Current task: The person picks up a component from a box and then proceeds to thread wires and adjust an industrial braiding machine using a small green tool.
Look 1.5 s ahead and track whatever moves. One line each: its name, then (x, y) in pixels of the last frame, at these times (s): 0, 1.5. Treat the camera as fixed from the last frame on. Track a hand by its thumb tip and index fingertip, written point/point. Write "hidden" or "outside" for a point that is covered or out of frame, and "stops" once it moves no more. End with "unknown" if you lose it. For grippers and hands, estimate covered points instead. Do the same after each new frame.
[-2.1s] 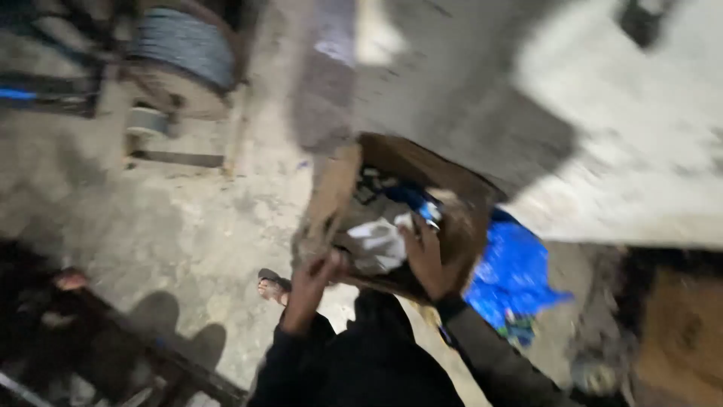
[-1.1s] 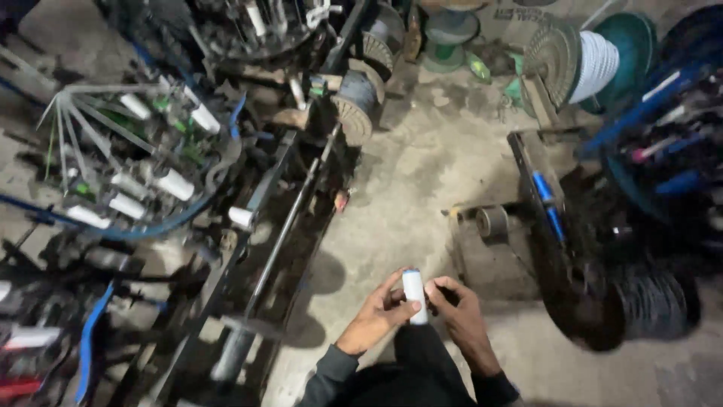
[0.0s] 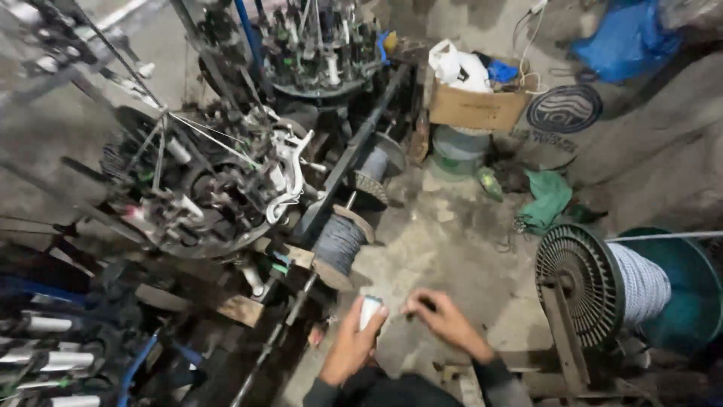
white thread bobbin: (369, 312) (315, 239)
left hand: (383, 309)/(365, 296) (320, 227)/(322, 235)
right hand: (409, 301)/(406, 311) (308, 101)/(312, 106)

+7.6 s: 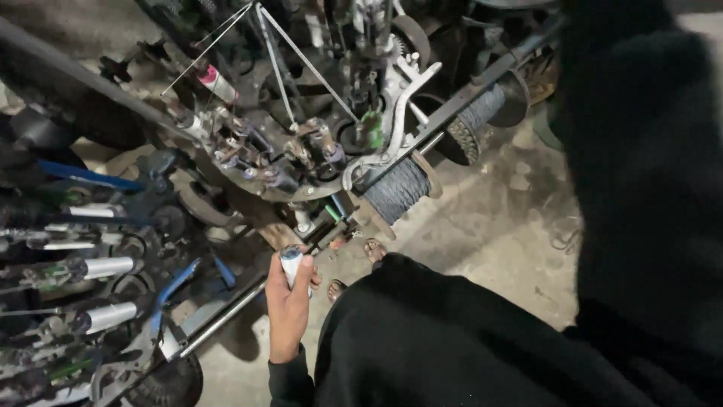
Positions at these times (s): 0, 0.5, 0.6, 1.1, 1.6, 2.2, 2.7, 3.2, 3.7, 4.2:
white thread bobbin: (294, 267) (294, 272) (288, 278) (277, 306) (310, 320) (261, 389) outside outside outside outside
long white thread strand: hidden hidden hidden hidden hidden (363, 191) (374, 302) (358, 406) outside outside
left hand: (307, 259)/(308, 252) (308, 262)/(308, 252) (301, 270)/(302, 261) (289, 295)/(291, 284) (326, 319)/(322, 308) (278, 392)/(278, 385) outside outside outside outside

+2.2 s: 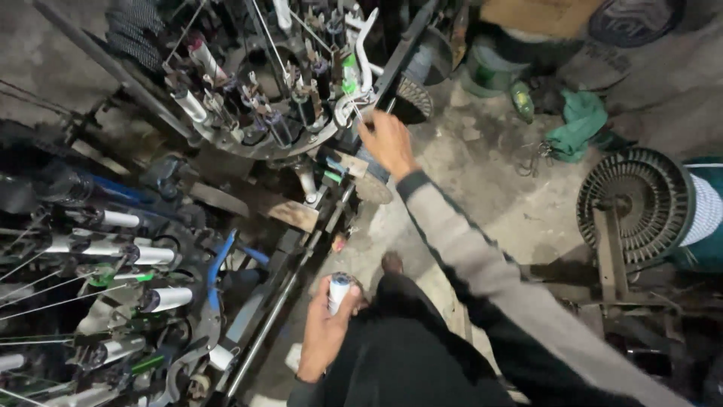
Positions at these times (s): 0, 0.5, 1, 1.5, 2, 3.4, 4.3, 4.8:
white thread bobbin: (339, 293) (383, 341) outside outside outside outside outside outside
long white thread strand: (358, 111) (401, 211) (424, 304) outside outside outside outside outside
left hand: (355, 286)/(352, 286) (404, 343)/(395, 345) (400, 400)/outside outside/(412, 395) outside outside outside outside
right hand: (361, 126)/(365, 128) (439, 319)/(442, 313) outside outside outside outside outside outside

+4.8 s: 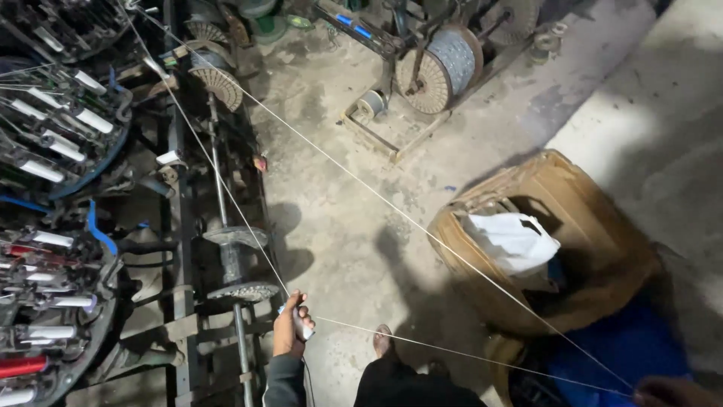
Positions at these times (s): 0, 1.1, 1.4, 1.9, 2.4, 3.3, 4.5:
white thread bobbin: (298, 322) outside outside outside outside outside outside
long white thread strand: (418, 226) (450, 387) (482, 329) (519, 403) outside outside outside
left hand: (297, 291)/(304, 297) outside outside outside outside/(576, 406) outside outside
right hand: (629, 395)/(633, 403) outside outside outside outside outside outside

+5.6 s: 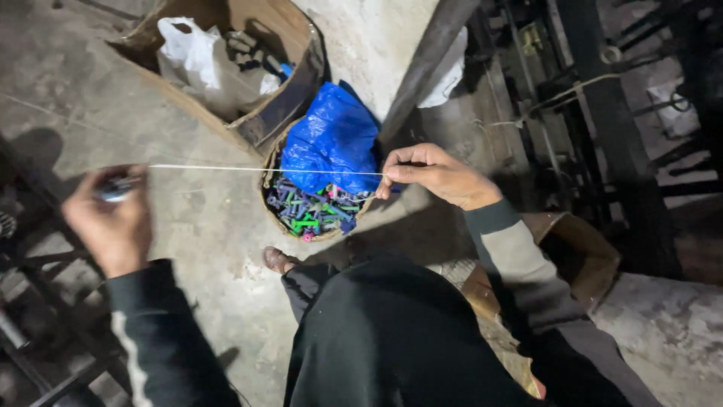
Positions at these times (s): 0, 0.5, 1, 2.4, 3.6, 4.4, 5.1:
white thread bobbin: (114, 188) hidden hidden (213, 161) (220, 171) (250, 186) (274, 175)
long white thread strand: (265, 170) (246, 182) (320, 193) (309, 154) (267, 179) (304, 201) (330, 176)
left hand: (140, 166)/(135, 170) (51, 194)/(56, 165) (90, 206)/(63, 149) (249, 145)/(249, 144) (249, 120)/(246, 116) (293, 175)/(285, 178) (315, 167)/(309, 170)
right hand: (385, 175)/(385, 190) (436, 162)/(431, 175) (445, 150)/(441, 160) (364, 167)/(365, 180) (278, 202)/(280, 207) (326, 197)/(331, 212) (345, 182)/(349, 198)

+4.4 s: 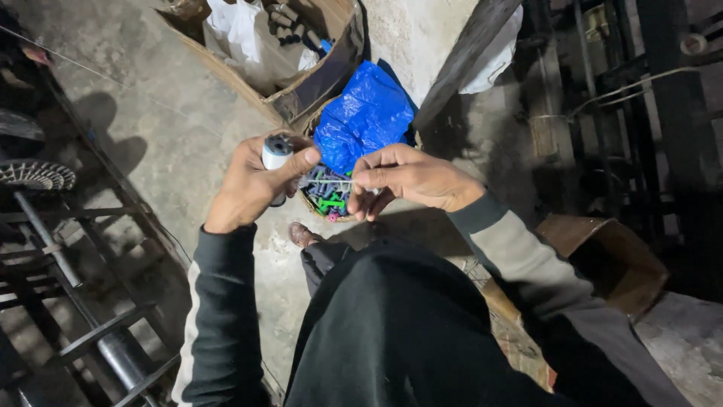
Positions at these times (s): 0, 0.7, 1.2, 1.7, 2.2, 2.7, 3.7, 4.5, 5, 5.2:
white thread bobbin: (277, 161) (301, 152) (330, 176) (312, 174) (299, 171) (291, 181) (313, 176) (302, 166) (300, 167) (297, 168)
long white thread strand: (329, 181) (358, 157) (373, 168) (369, 174) (358, 165) (351, 171) (371, 166) (365, 147) (356, 161) (353, 165)
left hand: (320, 154)/(313, 156) (343, 147)/(338, 149) (371, 178)/(373, 142) (359, 172)/(355, 171) (351, 166)/(340, 170) (329, 164)/(339, 166) (360, 175)/(360, 171) (347, 155)/(345, 161) (349, 161)/(343, 160) (345, 162)/(342, 157)
right hand: (351, 179)/(355, 194) (373, 165)/(375, 182) (376, 164)/(379, 177) (375, 174)/(379, 188) (353, 182)/(361, 146) (368, 155)/(370, 168) (382, 149)/(388, 166) (423, 110)/(421, 103) (361, 161)/(363, 161) (356, 167)/(360, 176)

